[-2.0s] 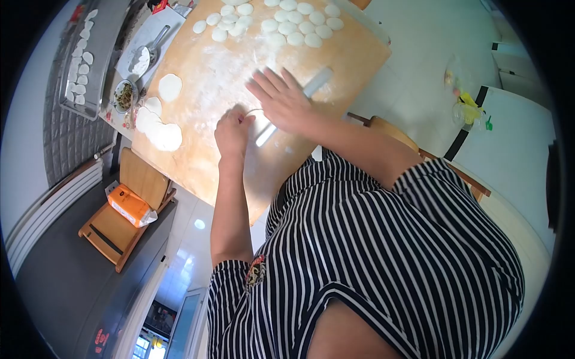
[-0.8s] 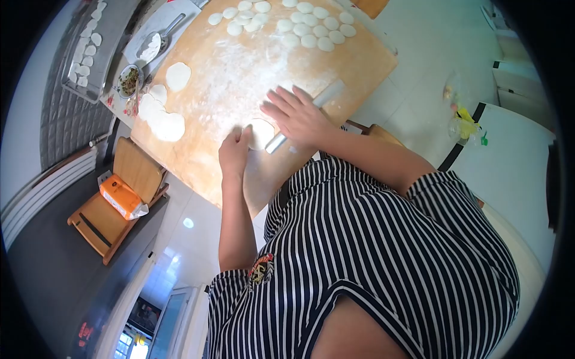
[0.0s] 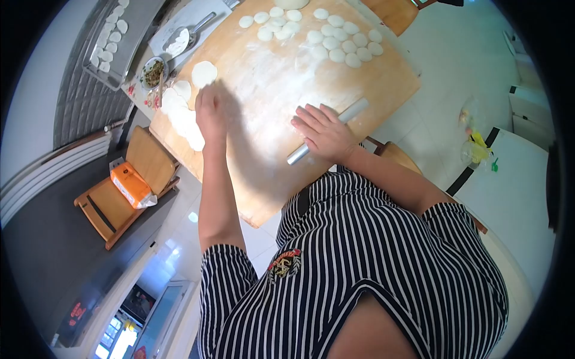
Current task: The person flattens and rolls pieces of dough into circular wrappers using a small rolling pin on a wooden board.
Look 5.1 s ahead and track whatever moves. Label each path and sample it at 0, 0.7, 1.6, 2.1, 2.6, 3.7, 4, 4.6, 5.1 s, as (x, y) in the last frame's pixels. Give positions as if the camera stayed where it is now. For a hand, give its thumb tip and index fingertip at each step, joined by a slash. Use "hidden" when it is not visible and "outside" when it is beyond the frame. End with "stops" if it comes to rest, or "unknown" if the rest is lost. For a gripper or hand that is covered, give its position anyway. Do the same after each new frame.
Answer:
round white dough piece: hidden (239, 59) (322, 122) (317, 126) (313, 128) (301, 130) (298, 134) (294, 139) (294, 141)
left hand: (216, 97)/(212, 87) (243, 51)/(232, 56) (315, 118)/(312, 110) (308, 121)/(304, 122) (305, 122)/(298, 120) (296, 130)/(286, 130) (284, 130)/(279, 133) (284, 139)/(278, 141) (286, 137)/(278, 141)
right hand: (307, 139)/(295, 121) (333, 121)/(326, 103) (344, 110)/(340, 88) (345, 115)/(336, 93) (340, 117)/(332, 98) (316, 107)/(305, 87) (330, 123)/(320, 103) (323, 123)/(311, 104) (312, 117)/(297, 98)

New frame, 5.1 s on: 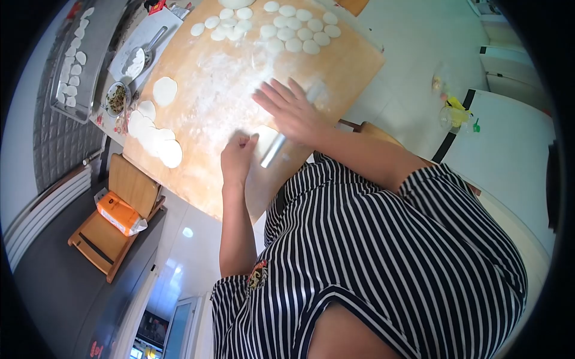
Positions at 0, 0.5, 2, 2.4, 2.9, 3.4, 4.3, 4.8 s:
silver rolling pin: (293, 124) (290, 124) (301, 127) (305, 121) (305, 119) (300, 92) (308, 112) (308, 114)
round white dough piece: (265, 139) (260, 144) (186, 163) stops
round white dough piece: (198, 30) (198, 30) (198, 30) (198, 28) (252, 72) (280, 98) (290, 116) (286, 121)
left hand: (255, 137)/(249, 143) (253, 145)/(247, 147) (177, 178)/(167, 178) (209, 41)/(205, 27) (257, 89)/(259, 72) (277, 93)/(278, 88) (283, 112)/(276, 113) (277, 121)/(272, 124)
right hand: (277, 112)/(258, 96) (267, 113)/(250, 98) (293, 123)/(278, 110) (296, 123)/(282, 110) (295, 124)/(283, 110) (281, 68)/(268, 48) (303, 92)/(291, 73) (305, 98)/(291, 79)

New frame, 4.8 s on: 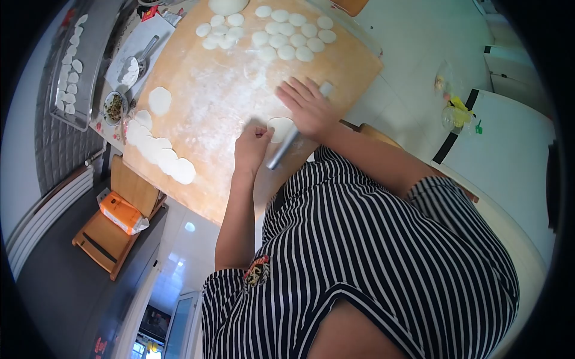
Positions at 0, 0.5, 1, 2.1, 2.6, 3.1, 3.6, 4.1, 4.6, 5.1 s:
silver rolling pin: (299, 125) (298, 125) (296, 126) (286, 121) (284, 122) (283, 124) (281, 125) (280, 132) (304, 129) (305, 124)
round white dough piece: (279, 130) (276, 133) (273, 136) (262, 139) (257, 140) (255, 143) (253, 145) (255, 151) (199, 185) (200, 184)
left hand: (270, 131)/(265, 133) (264, 133)/(261, 140) (263, 138)/(259, 141) (257, 138)/(248, 140) (253, 144)/(246, 144) (252, 143)/(242, 145) (249, 147)/(237, 149) (251, 152)/(240, 154) (190, 183)/(174, 181) (223, 74)/(197, 64)
right hand: (296, 108)/(282, 90) (291, 108)/(274, 91) (287, 109)/(271, 91) (262, 107)/(247, 90) (257, 111)/(237, 94) (255, 117)/(236, 101) (254, 120)/(232, 106) (252, 131)/(234, 119) (297, 130)/(283, 116) (296, 125)/(283, 112)

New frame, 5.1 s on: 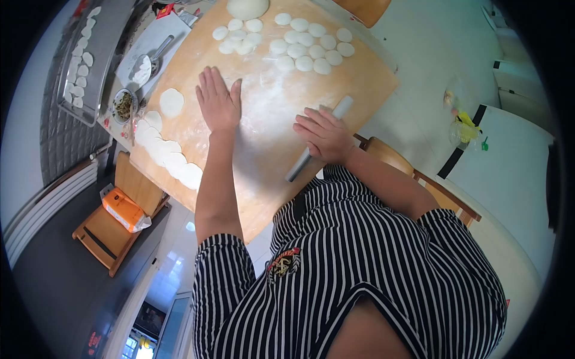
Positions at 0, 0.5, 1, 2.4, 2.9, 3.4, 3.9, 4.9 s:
silver rolling pin: (320, 138) (322, 136) (326, 127) (325, 140) (325, 142) (324, 146) (324, 148) (320, 151)
round white dough piece: (285, 63) (285, 62) (305, 134) (296, 142) (290, 148) (287, 150) (281, 155) (272, 157)
left hand: (239, 81)/(213, 68) (285, 68)/(284, 67) (304, 130)/(302, 123) (284, 141)/(278, 140) (280, 145)/(272, 147) (274, 150)/(266, 153) (268, 155)/(261, 157) (261, 158)/(254, 160)
right hand: (311, 139)/(298, 125) (311, 142)/(298, 126) (317, 109)/(307, 85) (322, 127)/(311, 110) (321, 132)/(309, 114) (316, 137)/(305, 120) (314, 143)/(304, 127) (304, 152)/(289, 137)

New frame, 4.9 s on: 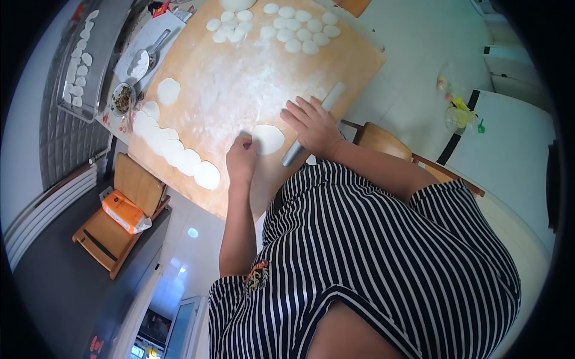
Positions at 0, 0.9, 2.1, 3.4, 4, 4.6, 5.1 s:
silver rolling pin: (314, 125) (305, 124) (312, 125) (312, 107) stops
round white dough piece: (267, 139) (266, 141) (241, 168) hidden (212, 176) stops
left hand: (256, 138)/(249, 141) (256, 136)/(247, 139) (227, 173)/(225, 168) (215, 105)/(211, 106) (145, 54)/(146, 55) (146, 62)/(145, 62) (183, 60)/(183, 54)
right hand: (298, 127)/(282, 112) (286, 128)/(269, 114) (299, 146)/(284, 133) (306, 104)/(295, 91) stops

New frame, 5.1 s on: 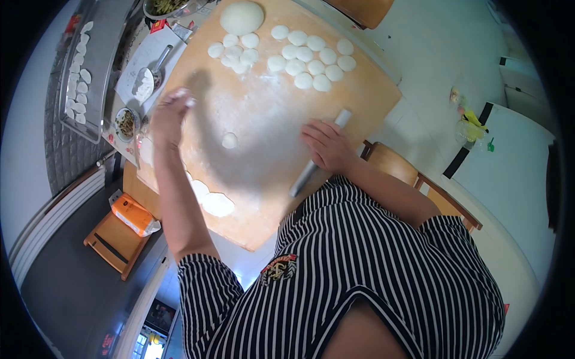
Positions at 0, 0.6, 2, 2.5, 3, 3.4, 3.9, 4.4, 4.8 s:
round white dough piece: (230, 141) (230, 141) (296, 148) (297, 155) (296, 157) (293, 157) (291, 159) (290, 161) (289, 165)
left hand: (185, 95)/(185, 88) (266, 147)/(261, 131) (298, 150)/(295, 146) (295, 154)/(290, 151) (295, 154)/(289, 150) (292, 157)/(285, 154) (287, 160)/(280, 157) (289, 164)/(279, 162) (288, 167)/(279, 165)
right hand: (315, 149)/(304, 135) (323, 141)/(312, 124) (294, 134)/(287, 109) (305, 136)/(290, 115) (298, 137)/(284, 118) (294, 137)/(278, 116) (294, 136)/(276, 116) (299, 142)/(282, 124) (296, 147)/(280, 129)

